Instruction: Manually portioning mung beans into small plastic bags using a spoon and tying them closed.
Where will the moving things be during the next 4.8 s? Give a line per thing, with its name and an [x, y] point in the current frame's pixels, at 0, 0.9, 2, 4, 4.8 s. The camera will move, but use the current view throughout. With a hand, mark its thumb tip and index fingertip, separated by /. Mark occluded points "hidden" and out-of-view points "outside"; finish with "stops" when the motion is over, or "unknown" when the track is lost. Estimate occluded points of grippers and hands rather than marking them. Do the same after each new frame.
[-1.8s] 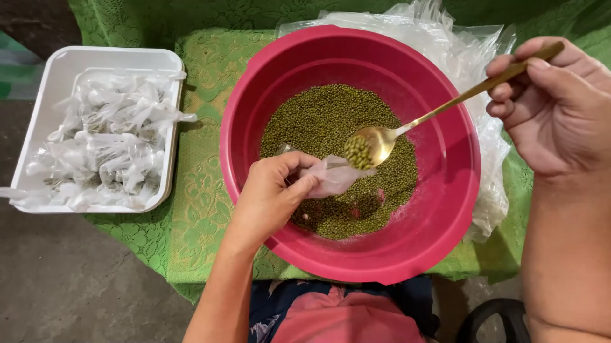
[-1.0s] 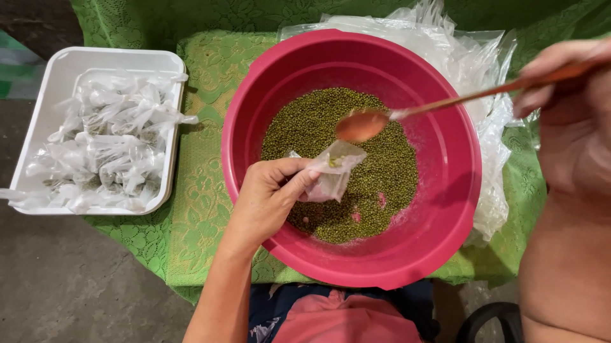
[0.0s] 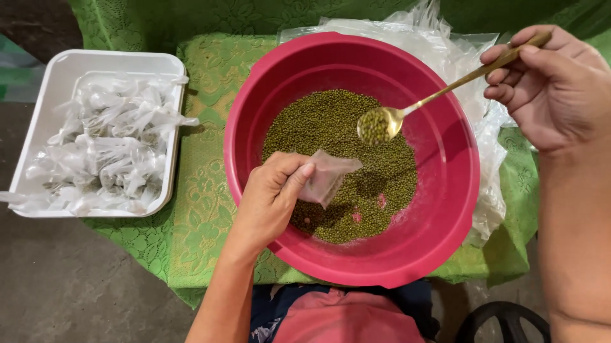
long gold spoon: [442, 92] [437, 109] [357, 240] stops
small clear plastic bag: [327, 177] [313, 172] [310, 174] [388, 95] [407, 113]
left hand: [311, 167]/[321, 170] [295, 156]/[315, 154] [292, 157]/[313, 151] [384, 138]/[391, 152] [364, 162]/[365, 182]
right hand: [519, 54]/[517, 44] [541, 76]/[533, 64] [357, 206]/[347, 184] unknown

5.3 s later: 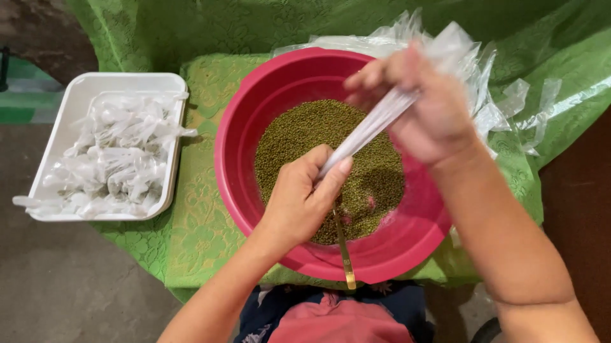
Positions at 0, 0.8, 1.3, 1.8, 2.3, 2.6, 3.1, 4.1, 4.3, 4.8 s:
small clear plastic bag: [370, 126] [345, 154] [342, 137] [343, 139] [334, 131] [343, 138] [349, 151] hidden hidden hidden
left hand: [348, 164]/[329, 186] [359, 150]/[347, 148] [348, 133]/[348, 131] [344, 135]/[345, 134] [336, 129]/[336, 134] [342, 142]/[344, 149] [346, 167]/[347, 155] unknown
right hand: [398, 61]/[396, 92] [376, 116]/[364, 113] [379, 106]/[377, 96] [386, 121]/[377, 110] [336, 141]/[339, 135] [347, 134]/[347, 132] [370, 144]/[370, 146] [537, 179]/[540, 174] [502, 164]/[498, 157] [491, 150]/[512, 141]

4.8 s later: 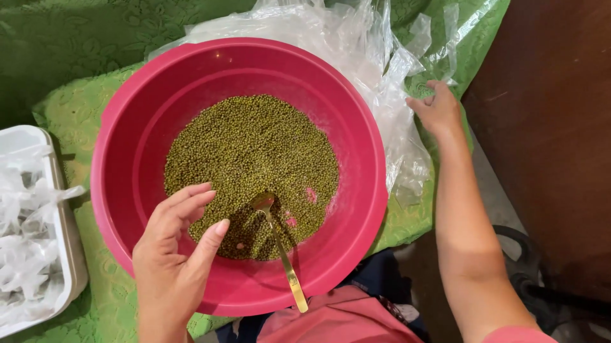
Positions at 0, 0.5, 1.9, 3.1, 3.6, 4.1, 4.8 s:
long gold spoon: [283, 252] [283, 252] [283, 252] [316, 169] [293, 148] [317, 93] [317, 84]
small clear plastic bag: hidden hidden [221, 225] [196, 233] [215, 226] [220, 221] [230, 226]
left hand: [224, 221]/[212, 194] [223, 223]/[215, 194] [223, 233]/[223, 221] [197, 224]/[184, 239] [222, 218]/[203, 227] [224, 220]/[216, 223] [226, 222]/[230, 211]
right hand: [412, 98]/[429, 82] [408, 87]/[425, 72] [236, 211]/[204, 166] [337, 153]/[324, 160] [302, 115]/[297, 119] [361, 33]/[350, 37] outside/[357, 4]

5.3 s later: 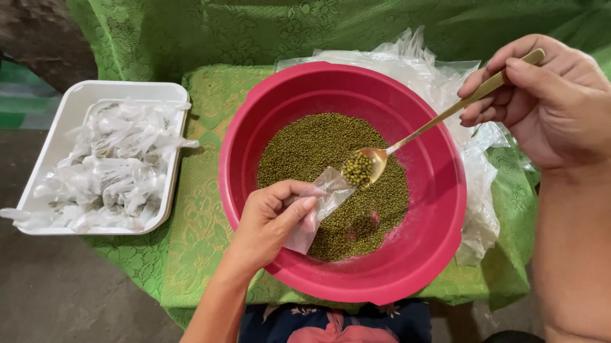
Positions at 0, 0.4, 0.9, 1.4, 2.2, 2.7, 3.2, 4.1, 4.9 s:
long gold spoon: [432, 123] [413, 121] [387, 127] [373, 134] [412, 119] [418, 128] [341, 230] [329, 249] [329, 249]
small clear plastic bag: [318, 208] [316, 218] [311, 211] [308, 202] [311, 218] [306, 212] [296, 195] [346, 160] [338, 168]
left hand: [313, 199]/[323, 195] [321, 206]/[325, 187] [323, 209]/[323, 187] [300, 207]/[302, 168] [319, 218]/[316, 160] [318, 212]/[313, 160] [304, 200]/[298, 157] [319, 209]/[315, 167] [341, 181]/[317, 116]
right hand: [507, 63]/[493, 70] [485, 63]/[472, 70] [425, 88]/[418, 93] [416, 101]/[408, 105] [490, 54]/[478, 60] [531, 79]/[497, 85] [349, 271]/[337, 259] [367, 102]/[372, 101] [359, 115]/[360, 123]

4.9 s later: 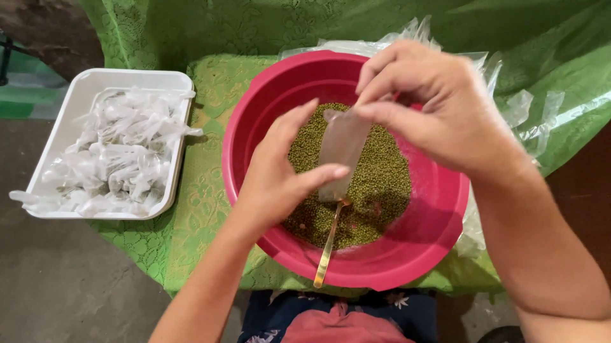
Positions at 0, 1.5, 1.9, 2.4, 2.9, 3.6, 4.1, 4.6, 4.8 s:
small clear plastic bag: [342, 154] [338, 123] [365, 116] [366, 117] [390, 115] [366, 130] [344, 116] [333, 128] [332, 140]
left hand: [345, 169]/[321, 104] [325, 128]/[330, 157] [348, 154]/[350, 170] [347, 148]/[333, 178] [348, 158]/[328, 163] [374, 129]/[360, 133] [346, 116]/[341, 120] [340, 125]/[347, 135] [343, 137]/[342, 144]
right hand: [364, 101]/[365, 109] [350, 113]/[312, 103] [353, 97]/[346, 129] [367, 81]/[354, 121] [455, 37]/[419, 76] [389, 120]/[386, 121] [336, 146]/[343, 130] [350, 126]/[349, 120] [344, 132]/[347, 132]

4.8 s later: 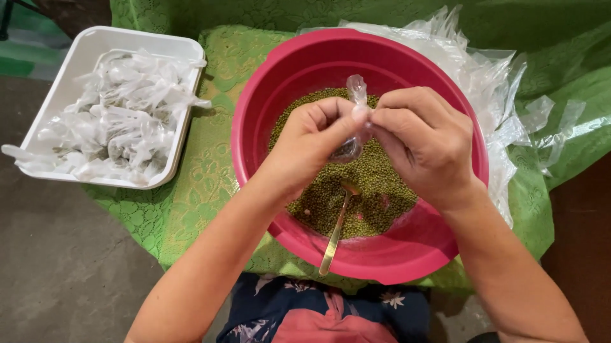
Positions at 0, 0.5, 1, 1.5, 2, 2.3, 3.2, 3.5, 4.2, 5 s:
long gold spoon: [339, 225] [339, 225] [339, 225] [339, 225] [339, 225] [339, 225] [352, 202] [415, 144] [361, 165] [454, 87]
small clear plastic bag: [355, 122] [315, 129] hidden hidden hidden hidden hidden hidden hidden hidden
small clear plastic bag: hidden hidden hidden hidden [528, 149] [398, 168] [294, 103] [307, 130] [322, 137] [321, 140]
left hand: [369, 119]/[366, 127] [304, 131]/[303, 123] [236, 132]/[214, 89] [315, 158]/[311, 122] [330, 160]/[324, 126] [383, 169]/[381, 120] [297, 105]/[284, 108] [302, 126]/[302, 131] [307, 149]/[305, 139] [316, 154]/[310, 142]
right hand: [369, 114]/[373, 114] [447, 145]/[436, 148] [548, 180]/[549, 172] [510, 164]/[524, 154] [567, 140]/[578, 112] [397, 137]/[394, 97] [364, 227]/[357, 229] [481, 86]/[472, 90] [394, 114]/[382, 125] [596, 11]/[569, 15]

